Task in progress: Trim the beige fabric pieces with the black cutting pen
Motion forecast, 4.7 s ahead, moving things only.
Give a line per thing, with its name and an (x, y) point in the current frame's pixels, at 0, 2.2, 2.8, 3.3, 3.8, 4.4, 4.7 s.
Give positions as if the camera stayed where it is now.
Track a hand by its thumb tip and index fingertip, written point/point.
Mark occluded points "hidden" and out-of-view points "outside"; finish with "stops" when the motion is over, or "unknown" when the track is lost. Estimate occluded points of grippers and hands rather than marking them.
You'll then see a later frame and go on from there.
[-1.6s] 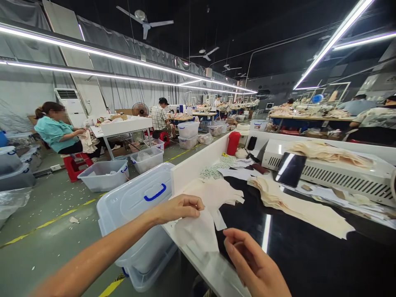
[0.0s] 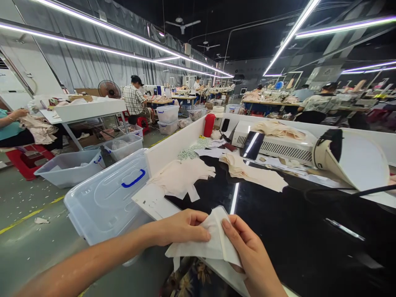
beige fabric piece: (207, 243) (211, 244) (194, 242) (191, 241) (211, 233) (234, 223) (259, 225)
left hand: (219, 242)/(209, 239) (216, 226)/(202, 234) (192, 223)/(187, 230) (196, 210)/(195, 223) (214, 217)/(211, 220) (237, 202)/(232, 208) (255, 230)/(252, 230)
right hand: (221, 218)/(220, 231) (213, 233)/(207, 243) (200, 232)/(199, 246) (203, 227)/(203, 244) unknown

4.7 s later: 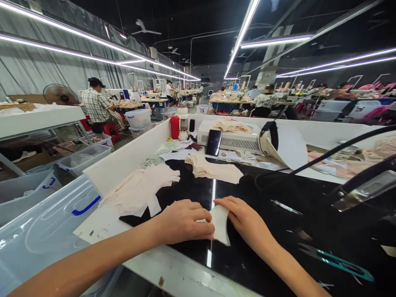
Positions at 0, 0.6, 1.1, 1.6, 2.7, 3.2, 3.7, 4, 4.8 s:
beige fabric piece: (219, 224) (211, 222) (206, 222) (204, 221) (203, 220) stops
black cutting pen: (362, 194) (362, 194) (362, 194) (344, 217) (316, 220) (312, 219) (305, 220) (303, 220) (303, 215)
left hand: (212, 234)/(212, 233) (214, 250)/(218, 242) (228, 259)/(229, 251) (237, 255)/(231, 260) (235, 245)/(231, 248) (227, 246)/(238, 257) (227, 251)/(234, 259) stops
right hand: (230, 208)/(213, 201) (254, 245)/(226, 241) (298, 212)/(364, 178) (295, 213)/(326, 191) (273, 220)/(295, 199) (274, 221)/(293, 199) (271, 218)/(293, 197) stops

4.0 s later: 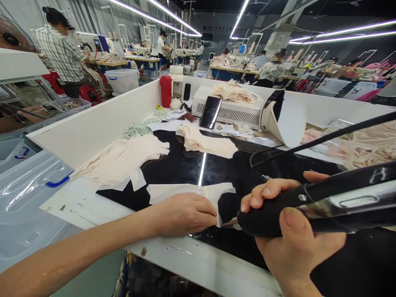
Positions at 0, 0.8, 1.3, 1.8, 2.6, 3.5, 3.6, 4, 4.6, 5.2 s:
beige fabric piece: (189, 193) (189, 192) (189, 192) (190, 194) (176, 201) stops
black cutting pen: (322, 204) (322, 198) (322, 196) (333, 196) (346, 177) (347, 178) (347, 178) (352, 181) (370, 191) (341, 177)
left hand: (211, 223)/(216, 228) (213, 223)/(217, 229) (213, 223)/(217, 229) (211, 227)/(216, 230) (226, 228)/(232, 220) (222, 223)/(229, 215) (222, 223)/(230, 215) (221, 222)/(229, 215) (217, 224)/(225, 218) (217, 225)/(224, 219)
right hand: (278, 199)/(307, 175) (280, 198)/(306, 173) (276, 195)/(301, 172) (274, 197)/(300, 173) (286, 174)/(321, 161) (288, 175)/(315, 171) (286, 176)/(313, 173) (288, 177)/(321, 167) (295, 188)/(331, 173) (281, 177)/(312, 161)

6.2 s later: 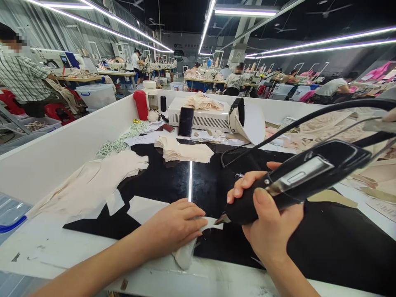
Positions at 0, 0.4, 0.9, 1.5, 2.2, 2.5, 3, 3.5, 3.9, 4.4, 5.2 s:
beige fabric piece: (161, 213) (160, 213) (161, 212) (172, 213) (173, 216) (172, 215) (172, 214) (172, 214) (172, 213) (172, 213) (176, 218)
black cutting pen: (296, 178) (282, 181) (291, 184) (320, 207) (313, 210) (290, 188) (274, 183) (256, 176) (251, 174) (247, 172) (287, 197)
left hand: (202, 232)/(208, 227) (201, 233)/(209, 227) (200, 233)/(208, 221) (190, 231)/(201, 231) (209, 272)/(212, 236) (210, 271)/(213, 234) (211, 272)/(213, 236) (208, 274)/(212, 238) (207, 277)/(212, 239) (193, 245)/(201, 232) (179, 227)/(183, 219)
right hand: (250, 182)/(270, 165) (241, 183)/(260, 168) (248, 187)/(269, 171) (255, 203)/(289, 187) (257, 205)/(286, 188) (241, 191)/(268, 176) (232, 186)/(256, 171) (218, 182)/(241, 166) (214, 179)/(234, 170) (213, 176)/(233, 172) (240, 203)/(258, 181)

